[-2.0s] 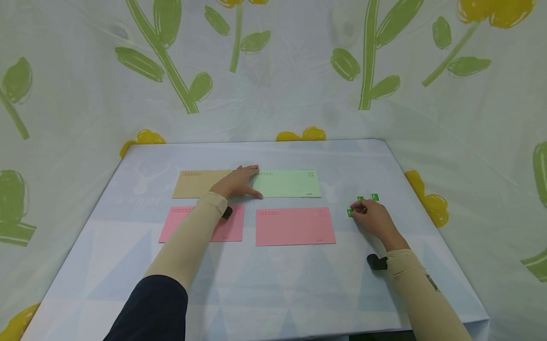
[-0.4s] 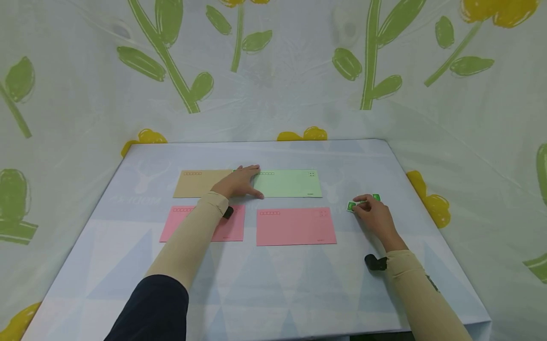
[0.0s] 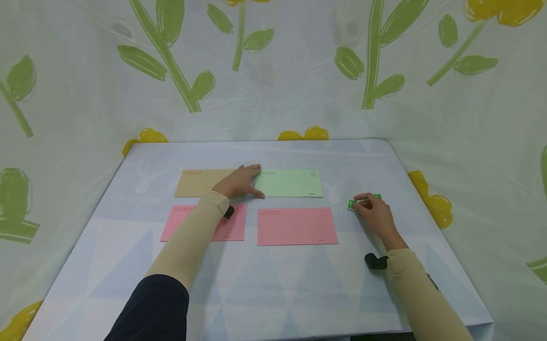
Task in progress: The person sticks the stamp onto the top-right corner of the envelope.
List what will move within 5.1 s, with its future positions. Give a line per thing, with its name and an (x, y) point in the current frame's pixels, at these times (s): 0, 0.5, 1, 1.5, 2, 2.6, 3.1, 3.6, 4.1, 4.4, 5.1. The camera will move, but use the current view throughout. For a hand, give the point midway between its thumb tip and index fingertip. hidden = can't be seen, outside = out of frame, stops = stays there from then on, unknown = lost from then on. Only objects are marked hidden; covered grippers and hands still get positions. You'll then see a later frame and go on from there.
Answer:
small green postage stamp: (351, 204) (345, 195) (333, 182) (324, 177) (316, 175) (309, 173) (306, 175) stops
right hand: (355, 203) (347, 193) (335, 180) (326, 176) (318, 174) (310, 172) (308, 174) stops

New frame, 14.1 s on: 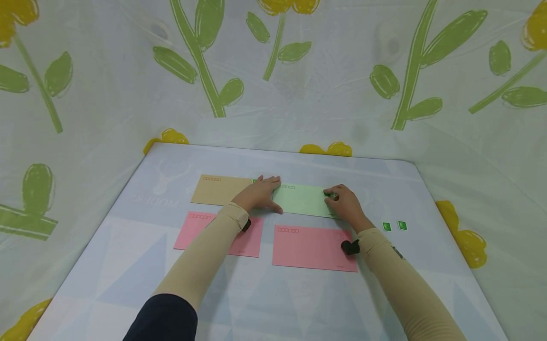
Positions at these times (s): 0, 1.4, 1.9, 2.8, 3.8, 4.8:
right hand: (324, 197) (324, 196) (324, 196) (329, 191) (339, 194) (365, 205)

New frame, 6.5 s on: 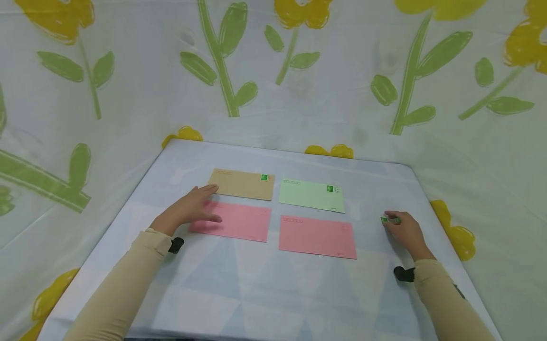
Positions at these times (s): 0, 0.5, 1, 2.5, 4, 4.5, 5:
small green postage stamp: (385, 221) (384, 220) (384, 219) (377, 218) (325, 205) (309, 203) (297, 203)
left hand: (216, 204) (207, 211) (200, 215) (201, 215) unknown
right hand: (386, 220) (385, 221) (384, 221) (381, 216) (327, 203) (310, 199) (297, 198)

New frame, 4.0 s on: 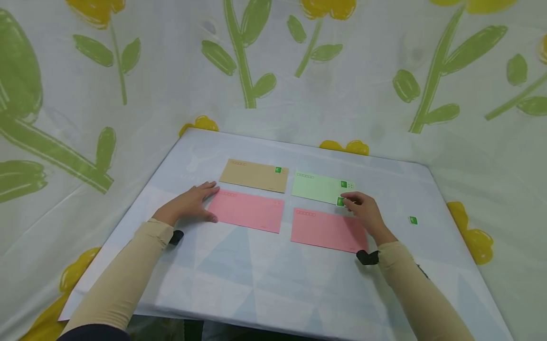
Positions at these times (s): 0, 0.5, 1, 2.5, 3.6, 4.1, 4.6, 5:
small green postage stamp: (340, 201) (324, 198) (313, 197) (281, 196) (270, 201) stops
right hand: (342, 199) (325, 194) (312, 193) (280, 193) (270, 199) stops

